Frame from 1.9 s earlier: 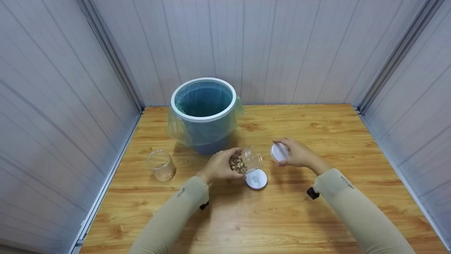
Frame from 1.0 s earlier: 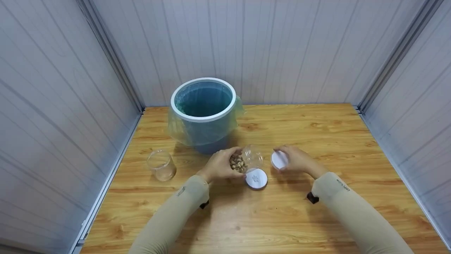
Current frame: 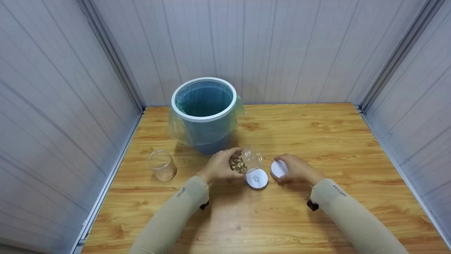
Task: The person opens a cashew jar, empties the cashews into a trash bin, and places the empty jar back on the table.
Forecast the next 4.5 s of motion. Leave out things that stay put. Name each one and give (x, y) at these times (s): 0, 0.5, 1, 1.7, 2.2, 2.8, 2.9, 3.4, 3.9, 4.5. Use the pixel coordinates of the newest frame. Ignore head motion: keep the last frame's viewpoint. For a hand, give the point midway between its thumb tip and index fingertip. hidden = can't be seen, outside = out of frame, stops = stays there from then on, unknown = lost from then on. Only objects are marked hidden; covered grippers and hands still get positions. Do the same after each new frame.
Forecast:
clear plastic cashew jar: (246, 160) (246, 160) (246, 160) (244, 158) (242, 156) (237, 151) (237, 151) (231, 149) (225, 148) (220, 146)
left hand: (242, 161) (242, 161) (242, 161) (240, 160) (238, 158) (234, 153) (233, 152) (228, 150) (222, 149) (216, 149)
right hand: (274, 169) (274, 170) (274, 171) (274, 172) (273, 172) (273, 164) (272, 162) (272, 155) (269, 153) (266, 151)

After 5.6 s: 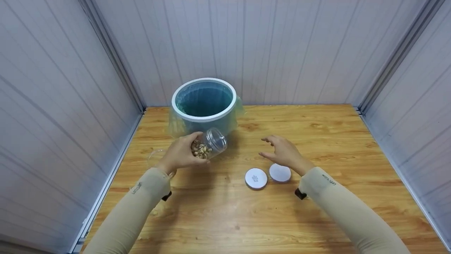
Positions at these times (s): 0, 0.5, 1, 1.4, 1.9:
clear plastic cashew jar: (209, 144) (203, 143) (199, 140) (194, 137) (189, 130)
left hand: (206, 148) (201, 146) (197, 144) (192, 141) (188, 135)
right hand: (258, 145) (254, 143) (250, 140) (246, 136) (241, 130)

